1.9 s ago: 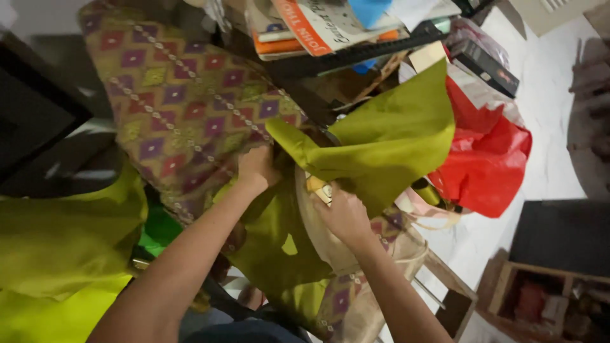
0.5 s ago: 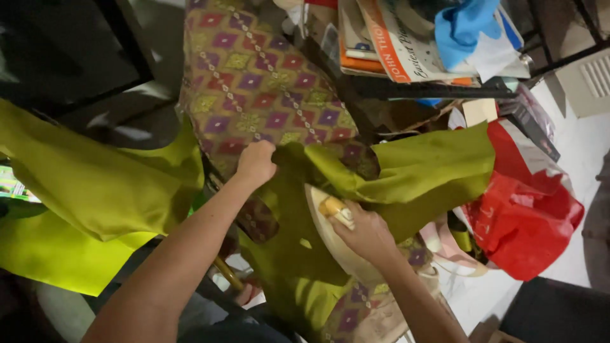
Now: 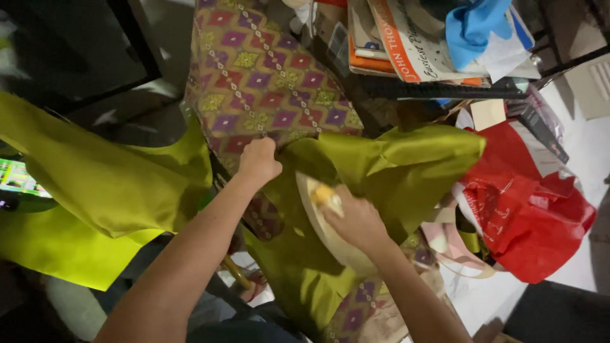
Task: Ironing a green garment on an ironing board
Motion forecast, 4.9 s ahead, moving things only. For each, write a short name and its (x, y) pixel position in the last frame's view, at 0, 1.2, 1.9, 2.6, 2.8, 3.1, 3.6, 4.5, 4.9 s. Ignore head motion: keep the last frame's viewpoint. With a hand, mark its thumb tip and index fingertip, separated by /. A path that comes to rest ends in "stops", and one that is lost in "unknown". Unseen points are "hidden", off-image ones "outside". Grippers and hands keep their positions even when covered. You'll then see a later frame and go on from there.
cream and yellow clothes iron: (335, 224) (309, 208) (312, 217) (379, 336) outside outside outside stops
olive green satin garment: (348, 200) (332, 218) (332, 218) (332, 218) (332, 218) (338, 221) (349, 228) (338, 253) (339, 245)
left hand: (271, 166)/(269, 162) (244, 129)/(247, 115) (242, 127)/(247, 112) (256, 122)/(258, 126) (275, 134)/(276, 134) (337, 158)/(332, 135) (373, 166)/(362, 172) (284, 266)/(305, 215) (375, 207)/(363, 179)
right hand: (322, 212)/(335, 200) (299, 200)/(311, 185) (299, 210)/(310, 193) (370, 314)/(375, 290) outside outside (437, 339)/(448, 342) (350, 339)/(346, 328) (385, 267)/(387, 262)

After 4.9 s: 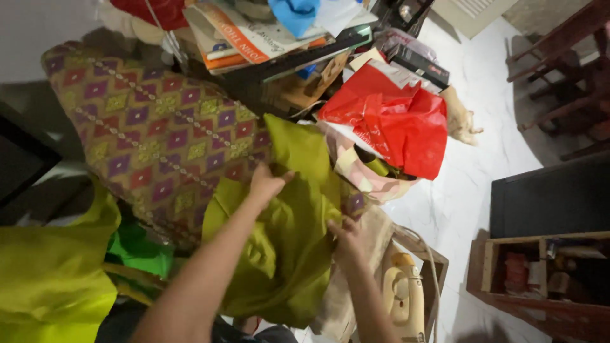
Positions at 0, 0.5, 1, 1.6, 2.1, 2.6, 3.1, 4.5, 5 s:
cream and yellow clothes iron: (404, 295) (404, 295) (404, 295) (404, 295) (404, 295) (404, 295) (410, 295) (305, 218) (301, 215)
left hand: (292, 176)/(274, 158) (234, 218)/(224, 207) (251, 181)/(243, 176) (256, 177)/(251, 166) (254, 175)/(250, 161) (253, 175)/(247, 162) (260, 185)/(247, 181) (255, 176)/(246, 168) (248, 175)/(242, 169)
right hand: (327, 223)/(329, 219) (321, 246)/(319, 248) (310, 227)/(320, 224) (311, 236)/(318, 229) (323, 229)/(346, 217) (346, 260)/(348, 253) (414, 274)/(414, 275) (290, 210)/(304, 199) (283, 206)/(300, 196)

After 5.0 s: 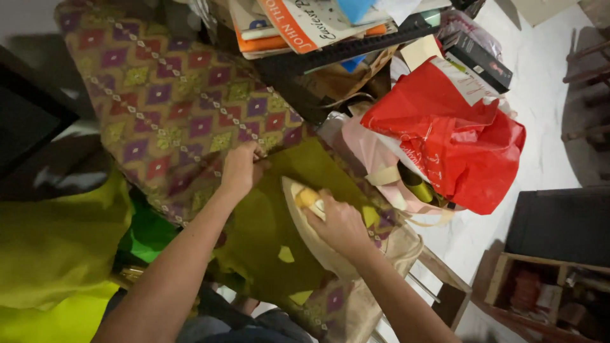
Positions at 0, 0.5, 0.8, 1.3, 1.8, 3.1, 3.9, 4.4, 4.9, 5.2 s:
cream and yellow clothes iron: (322, 227) (311, 222) (295, 198) (295, 201) (352, 293) (275, 217) (286, 223) (363, 315) (418, 332) (414, 326)
olive green satin garment: (284, 227) (280, 226) (273, 220) (277, 228) (285, 223) (283, 227) (283, 228) (288, 222) (294, 223) (289, 219)
left hand: (268, 166)/(263, 158) (246, 171)/(245, 164) (221, 183)/(230, 171) (229, 184)/(238, 176) (245, 172)/(237, 171) (223, 174)/(223, 173) (230, 176)/(227, 175) (223, 176)/(222, 176) (256, 185)/(242, 178) (253, 184)/(245, 162)
right hand: (303, 213)/(322, 202) (295, 210)/(310, 194) (276, 186)/(293, 173) (277, 186)/(295, 176) (337, 279)/(348, 258) (254, 201)/(276, 192) (270, 201)/(292, 191) (360, 300)/(365, 282) (416, 301)/(435, 301) (347, 261)/(348, 260)

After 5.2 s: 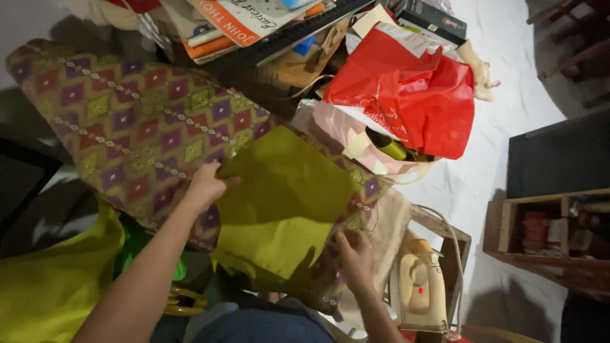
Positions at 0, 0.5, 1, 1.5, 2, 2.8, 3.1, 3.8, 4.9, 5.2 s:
cream and yellow clothes iron: (420, 281) (420, 281) (420, 281) (420, 281) (420, 281) (420, 281) (420, 281) (419, 277) (316, 237) (314, 233)
olive green satin garment: (278, 208) (277, 211) (280, 205) (283, 195) (283, 204) (282, 206) (280, 206) (283, 205) (278, 208) (278, 205)
left hand: (235, 181)/(223, 164) (247, 171)/(247, 162) (254, 158)/(252, 150) (261, 150)/(242, 130) (270, 199)/(263, 187) (278, 204)/(259, 186) (272, 203)/(262, 182) (271, 203)/(263, 182) (259, 197)/(253, 185) (259, 196)/(253, 187)
right hand: (342, 233)/(343, 233) (326, 216)/(336, 217) (341, 208)/(353, 206) (352, 172)/(359, 167) (329, 228)/(332, 227) (320, 226)/(334, 218) (305, 250)/(308, 226) (423, 260)/(426, 258) (312, 238)/(312, 214) (307, 235)/(310, 213)

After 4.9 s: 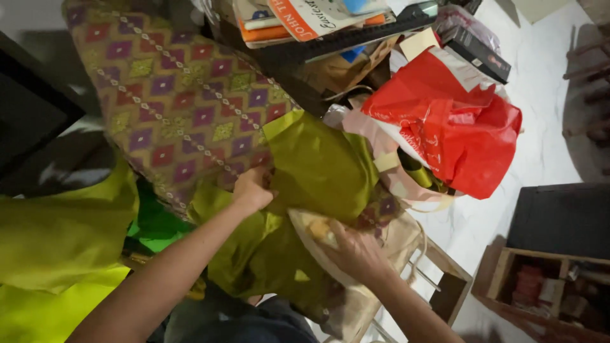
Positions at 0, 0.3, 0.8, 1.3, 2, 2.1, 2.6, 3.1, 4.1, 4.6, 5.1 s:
cream and yellow clothes iron: (329, 248) (328, 244) (309, 226) (303, 231) (424, 332) (423, 325) (419, 301) (419, 301) (419, 301) (418, 306) (405, 289)
olive green satin garment: (291, 208) (292, 204) (289, 206) (283, 211) (289, 211) (287, 210) (290, 210) (289, 187) (291, 197) stops
left hand: (275, 192)/(271, 179) (276, 192)/(271, 181) (209, 197)/(201, 181) (205, 207)/(194, 198) (205, 200)/(191, 195) (205, 202)/(193, 192) (225, 209)/(218, 186) (240, 135)/(231, 123) (234, 156)/(223, 159) (225, 158)/(212, 144) (231, 153)/(224, 150)
right hand: (321, 247)/(326, 223) (317, 242)/(325, 221) (297, 223)/(306, 206) (293, 221)/(307, 208) (426, 303)/(439, 311) (427, 299)/(437, 308) (354, 194)/(361, 191) (384, 163)/(398, 157) (311, 232)/(323, 207) (418, 304)/(443, 305) (382, 309)/(397, 302)

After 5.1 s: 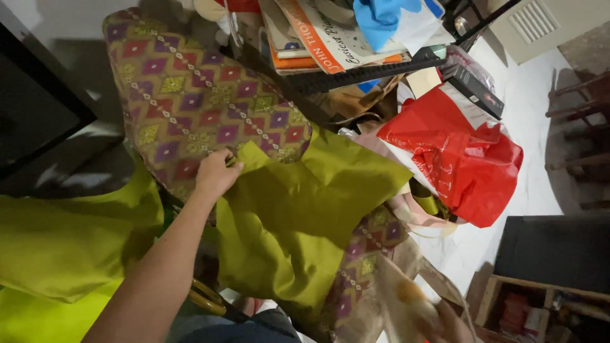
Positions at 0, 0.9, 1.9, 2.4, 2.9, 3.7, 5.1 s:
cream and yellow clothes iron: (412, 307) (276, 184) (266, 196) (249, 179) (250, 191) (354, 261) (429, 338)
olive green satin garment: (300, 214) (296, 210) (293, 209) (288, 210) (296, 214) (290, 212) (290, 213)
left hand: (242, 166)/(235, 162) (230, 191)/(225, 183) (218, 183)/(216, 184) (216, 180)/(211, 179) (216, 186)/(214, 185) (213, 184)/(201, 187) (224, 184)/(209, 187)
right hand: (384, 327)/(398, 321) (262, 184)/(288, 179) (263, 192)/(288, 184) (243, 170)/(268, 153) (246, 181)/(272, 170) (344, 254)/(365, 247) (428, 310)/(437, 335)

